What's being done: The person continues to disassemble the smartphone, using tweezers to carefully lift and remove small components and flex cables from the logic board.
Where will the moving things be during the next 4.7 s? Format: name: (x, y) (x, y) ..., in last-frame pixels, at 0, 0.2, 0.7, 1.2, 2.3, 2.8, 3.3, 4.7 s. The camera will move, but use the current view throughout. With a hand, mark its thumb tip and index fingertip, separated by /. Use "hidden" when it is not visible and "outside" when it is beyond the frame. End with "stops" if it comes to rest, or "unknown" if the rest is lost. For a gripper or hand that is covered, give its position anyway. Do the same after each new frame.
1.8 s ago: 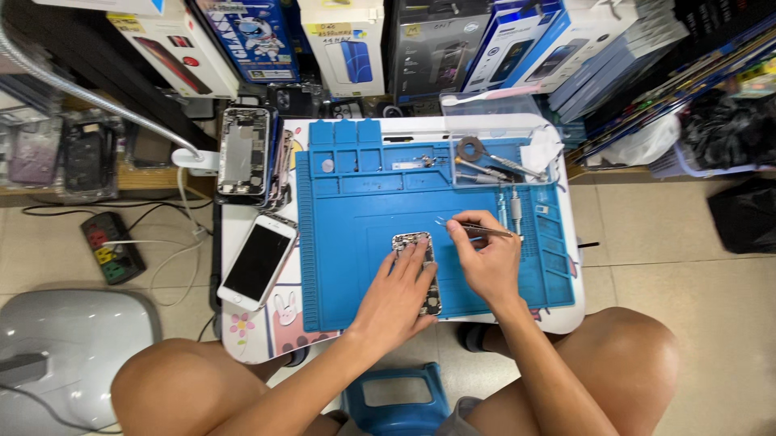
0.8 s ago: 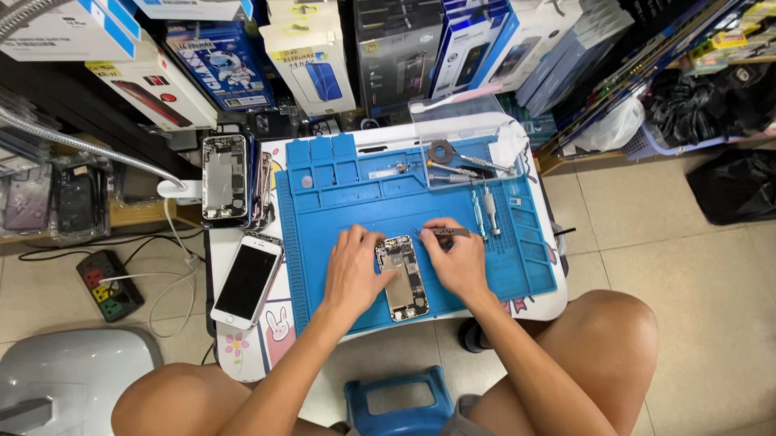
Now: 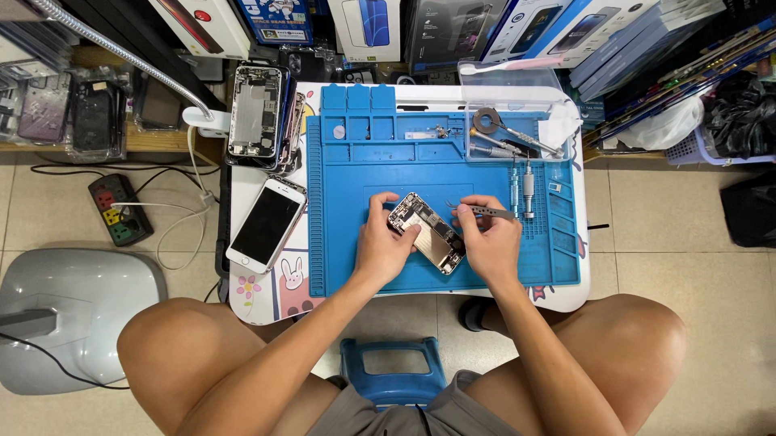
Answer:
opened gold smartphone chassis: (428, 233) (431, 235) (440, 245) stops
curved metal tweezers: (483, 212) (485, 214) (474, 216) (459, 217) (432, 253) (429, 253) (426, 256) (432, 250)
left hand: (414, 229)/(398, 201) (421, 235)/(403, 202) (401, 213)/(401, 208) (399, 222)/(403, 223) (401, 227)/(403, 225) stops
right hand: (464, 207)/(461, 204) (466, 206)/(465, 202) (456, 208)/(454, 205) (449, 211)/(448, 206) (414, 244)/(411, 243) stops

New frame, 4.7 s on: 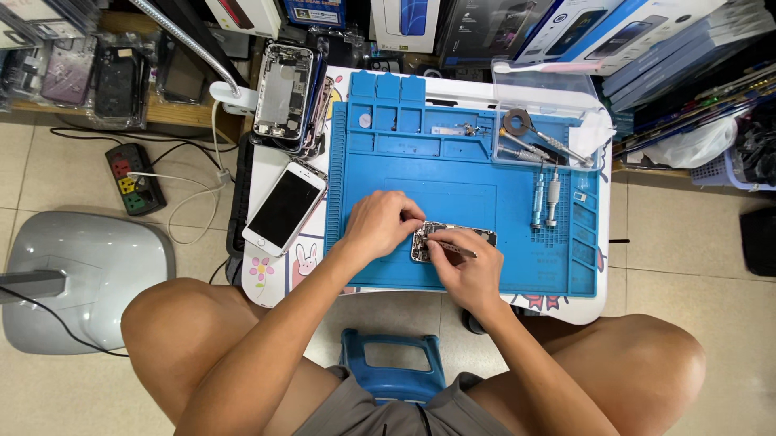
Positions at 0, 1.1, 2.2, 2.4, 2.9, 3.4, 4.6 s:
curved metal tweezers: (450, 247) (440, 258) (439, 260) (449, 252) (445, 253) (447, 251) (450, 248)

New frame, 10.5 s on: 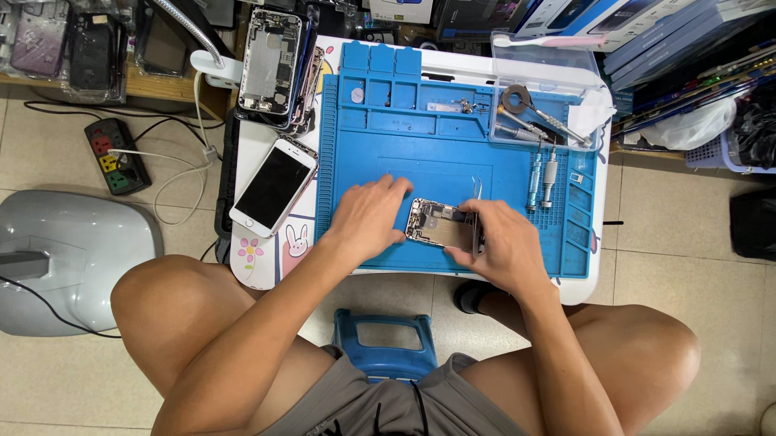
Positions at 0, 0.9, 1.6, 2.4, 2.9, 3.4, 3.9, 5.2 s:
opened gold smartphone chassis: (449, 228) (428, 224) (427, 230) stops
curved metal tweezers: (477, 218) (460, 223) (480, 204) (467, 205) (466, 207) (465, 212) (465, 210) (500, 190)
left hand: (400, 238)/(404, 191) (425, 194)/(432, 178) (431, 201)/(437, 188) stops
right hand: (455, 249)/(465, 209) (419, 249)/(459, 208) (473, 199)/(469, 193) (456, 196)/(453, 195) (455, 198)/(453, 197) (453, 199)/(451, 199) (453, 197)/(453, 198) (489, 180)/(487, 177)

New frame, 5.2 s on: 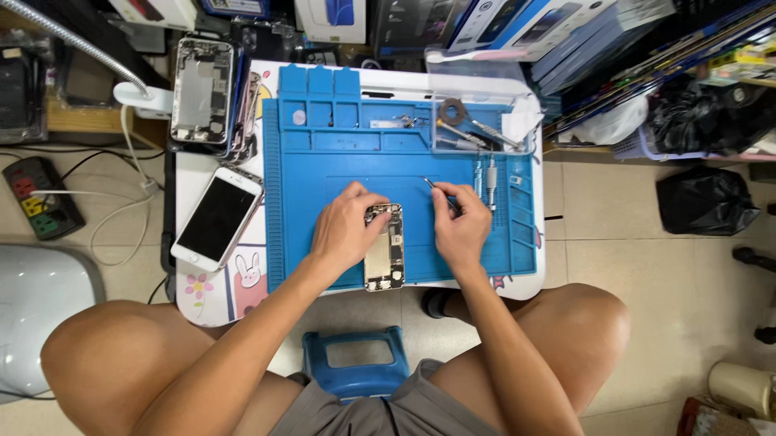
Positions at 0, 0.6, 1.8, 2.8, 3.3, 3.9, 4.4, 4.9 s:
curved metal tweezers: (447, 197) (445, 186) (435, 179) stops
right hand: (437, 189)/(434, 187) (439, 178)/(437, 175) (428, 168)/(425, 165) stops

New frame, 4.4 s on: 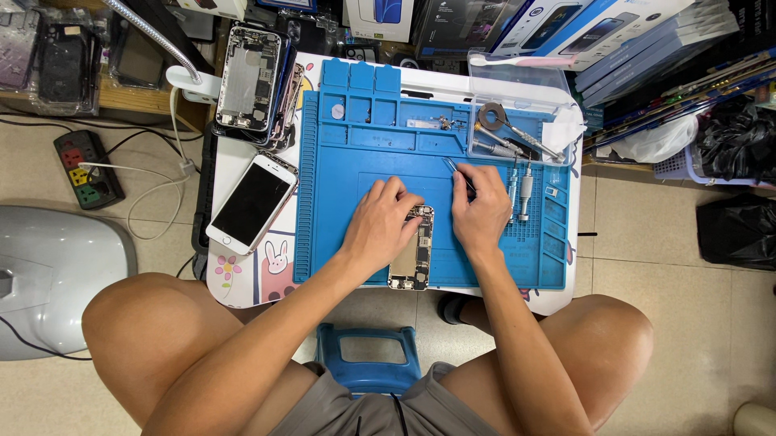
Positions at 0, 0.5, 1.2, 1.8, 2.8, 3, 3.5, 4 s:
curved metal tweezers: (467, 182) (467, 183) (466, 182) (472, 194) (474, 208) (474, 205) (473, 216) (485, 215)
left hand: (417, 221)/(418, 205) (417, 221)/(418, 205) (417, 221)/(418, 206) (423, 237)/(422, 207) (426, 274)/(426, 215) stops
right hand: (458, 171)/(458, 166) (460, 171)/(458, 168) (460, 171)/(457, 167) (468, 191)/(473, 180) (470, 206)/(478, 200) (471, 208)/(479, 192) (467, 210)/(479, 202) (466, 205)/(460, 206)

